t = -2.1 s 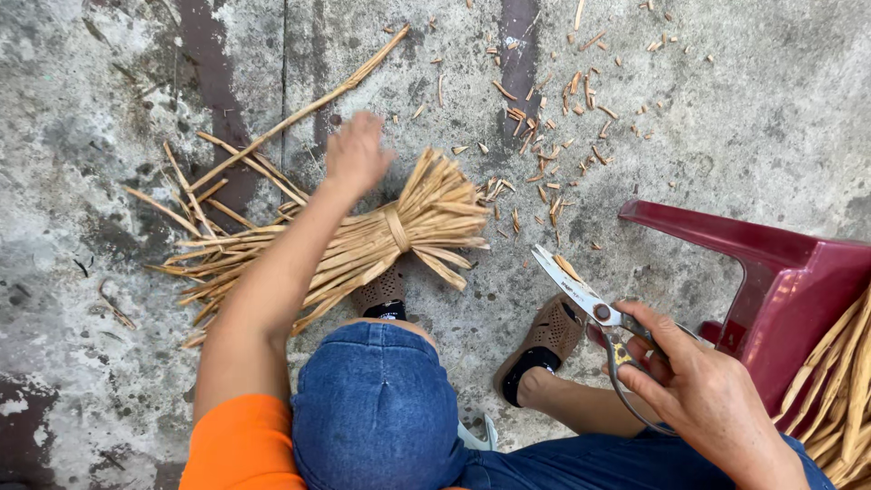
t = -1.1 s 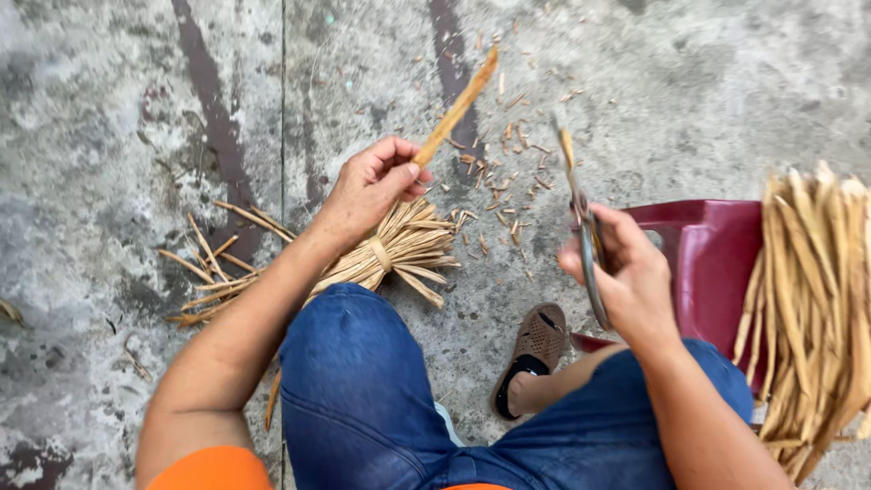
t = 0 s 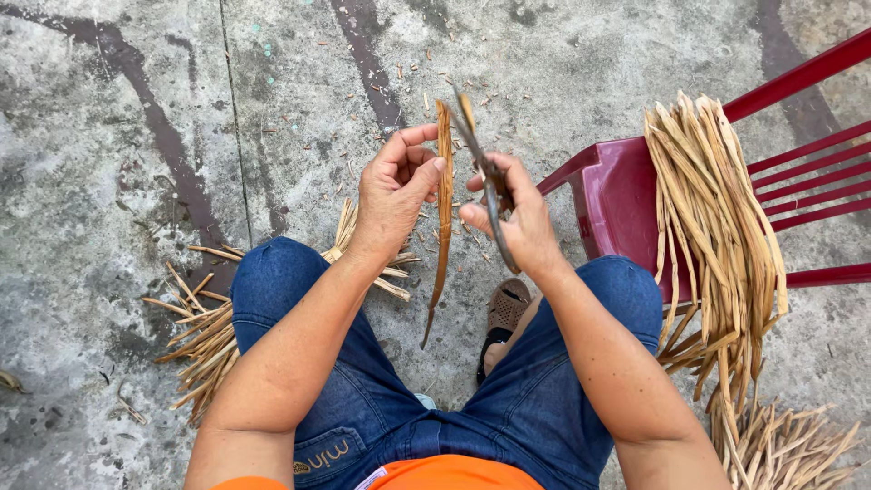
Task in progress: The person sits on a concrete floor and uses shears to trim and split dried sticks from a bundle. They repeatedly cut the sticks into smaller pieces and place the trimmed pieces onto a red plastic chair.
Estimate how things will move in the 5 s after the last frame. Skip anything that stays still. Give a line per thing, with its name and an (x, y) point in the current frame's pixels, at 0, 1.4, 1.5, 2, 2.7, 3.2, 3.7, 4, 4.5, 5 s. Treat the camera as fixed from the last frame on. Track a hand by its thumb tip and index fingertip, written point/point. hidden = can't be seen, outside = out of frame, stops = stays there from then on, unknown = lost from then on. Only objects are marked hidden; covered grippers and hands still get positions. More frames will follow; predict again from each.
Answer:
metal shears: (489, 180) (472, 199) (479, 194) (474, 186) (480, 189) (480, 192) (454, 208) (452, 232) (464, 219) outside
single dried stalk: (445, 218) (455, 227) (452, 232) (447, 230) (440, 233) (446, 230) (412, 193) (430, 215) (469, 205) (779, 192)
left hand: (443, 163)/(440, 132) (446, 194)/(444, 168) (445, 195)/(444, 169) (448, 200)/(449, 173) (446, 200)/(448, 175) (436, 191)/(441, 170) (327, 129)/(326, 102) (385, 147)/(391, 118) (402, 171)/(406, 160) (443, 215)/(443, 177)
right hand: (461, 210)/(483, 158) (448, 234)/(473, 188) (451, 230)/(474, 189) (446, 232)/(480, 175) (453, 235)/(485, 179) (456, 224)/(464, 183) (441, 234)/(438, 207) (448, 252)/(426, 235) (475, 250)/(443, 234) outside

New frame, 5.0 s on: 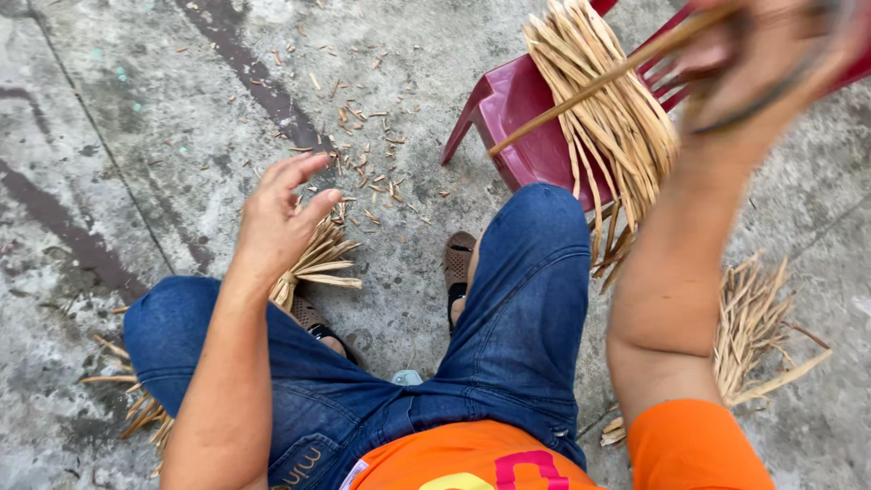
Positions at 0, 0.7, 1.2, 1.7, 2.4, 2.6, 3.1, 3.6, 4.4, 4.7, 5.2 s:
metal shears: (762, 75) (663, 67) (462, 87) (386, 109) (378, 81) (374, 76) (367, 85) (390, 94) (387, 132) (330, 185) (333, 177)
tied bundle of dried stalks: (283, 289) (283, 289) (283, 289) (169, 344) (100, 241) (55, 174) (317, 199) (284, 202) (291, 209) (302, 219) (311, 213)
left hand: (337, 195)/(323, 156) (248, 170)/(245, 161) (138, 218)/(128, 200) (243, 289)/(229, 269) (157, 222)/(77, 176) (113, 159)/(39, 104) (304, 193)/(310, 136) (229, 137)/(282, 104) (263, 139)/(311, 117) (273, 137)/(316, 123) (285, 135)/(325, 131)
right hand: outside (644, 82)/(667, 58) (438, 98)/(439, 61) (380, 139)/(379, 100) (370, 121)/(374, 83) (359, 109)/(363, 70) (349, 128)/(351, 83) (351, 133)/(368, 86) (345, 162)/(353, 116) (339, 197)/(321, 160) (350, 172)/(327, 149)

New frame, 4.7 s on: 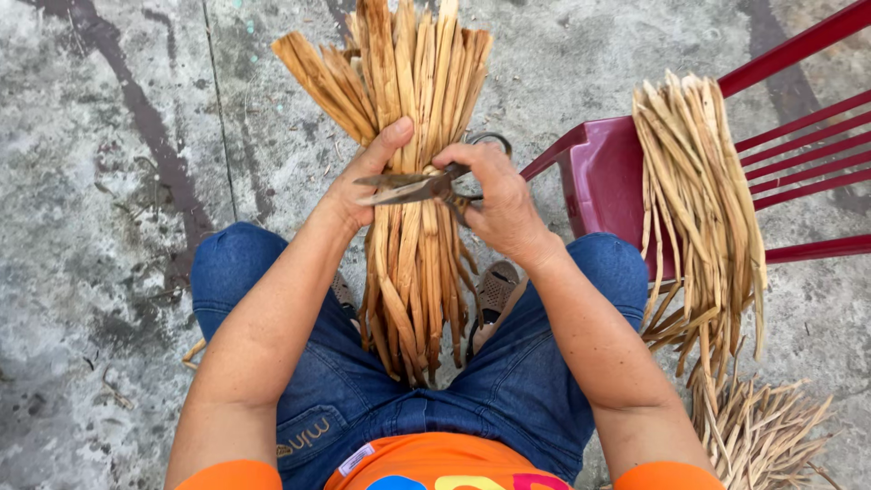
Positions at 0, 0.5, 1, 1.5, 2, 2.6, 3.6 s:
metal shears: (438, 184) (442, 177) (451, 140) (495, 156) (496, 133) (574, 108) (487, 127)
tied bundle of dried stalks: (414, 207) (421, 203) (425, 191) (430, 186) (431, 195) (429, 195) (416, 186)
left hand: (403, 126)/(435, 123) (412, 127)/(440, 133) (421, 163)/(447, 148) (423, 173)/(452, 153) (435, 182)/(452, 159) (432, 174)/(447, 153) (424, 170)/(436, 137)
right hand: (439, 197)/(442, 159) (456, 177)/(451, 151) (453, 159)/(465, 119) (466, 151)/(487, 107) (488, 144)/(496, 112) (500, 143)/(515, 102) (450, 167)/(467, 123)

